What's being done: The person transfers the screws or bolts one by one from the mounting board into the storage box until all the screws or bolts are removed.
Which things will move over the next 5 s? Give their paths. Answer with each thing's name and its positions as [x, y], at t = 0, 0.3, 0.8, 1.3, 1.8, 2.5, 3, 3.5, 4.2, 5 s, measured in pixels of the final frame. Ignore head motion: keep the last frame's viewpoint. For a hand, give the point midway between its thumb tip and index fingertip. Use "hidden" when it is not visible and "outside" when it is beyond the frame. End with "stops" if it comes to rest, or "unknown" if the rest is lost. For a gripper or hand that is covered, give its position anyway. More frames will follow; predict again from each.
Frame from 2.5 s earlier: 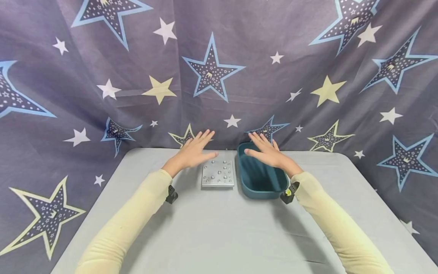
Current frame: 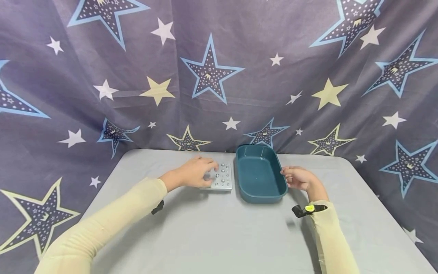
left hand: [210, 175] [210, 180] [211, 182] stops

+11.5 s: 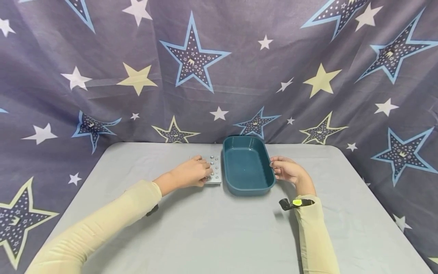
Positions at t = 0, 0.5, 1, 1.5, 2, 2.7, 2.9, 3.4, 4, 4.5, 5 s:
left hand: [200, 177] [202, 176] [202, 176] [203, 176] [203, 177] [202, 175] [204, 175] [205, 176] [206, 175] [206, 171] [211, 160]

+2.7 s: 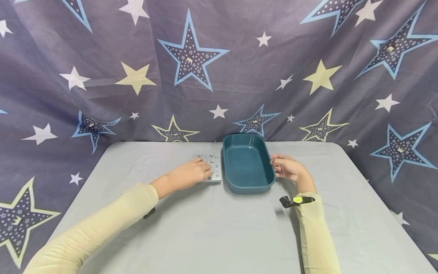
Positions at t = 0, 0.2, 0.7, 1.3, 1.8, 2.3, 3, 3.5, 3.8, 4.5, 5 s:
small silver bolt: hidden hidden hidden hidden hidden hidden [231, 152] [241, 148] [249, 149] [261, 163] [263, 167]
left hand: [202, 174] [204, 174] [205, 175] [206, 174] [206, 170] [210, 159] [225, 151] [235, 147] [242, 150] [256, 161] [257, 166]

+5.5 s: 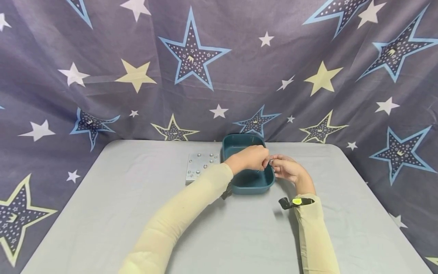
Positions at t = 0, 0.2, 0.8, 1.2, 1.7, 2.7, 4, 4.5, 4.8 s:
small silver bolt: [264, 169] [262, 167] [255, 164] [254, 161] [255, 157] [250, 160] [250, 160] [255, 163] [254, 164]
left hand: [257, 167] [255, 165] [250, 160] [249, 156] [250, 153] [245, 155] [245, 155] [250, 157] [250, 157]

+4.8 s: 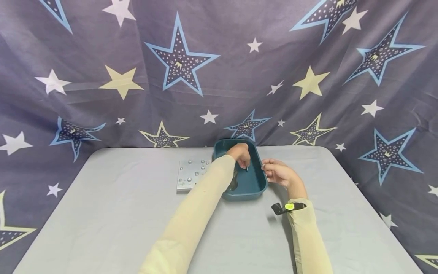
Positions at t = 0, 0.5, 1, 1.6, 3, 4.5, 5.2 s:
left hand: [242, 162] [241, 161] [242, 162] [242, 156] [194, 171] stops

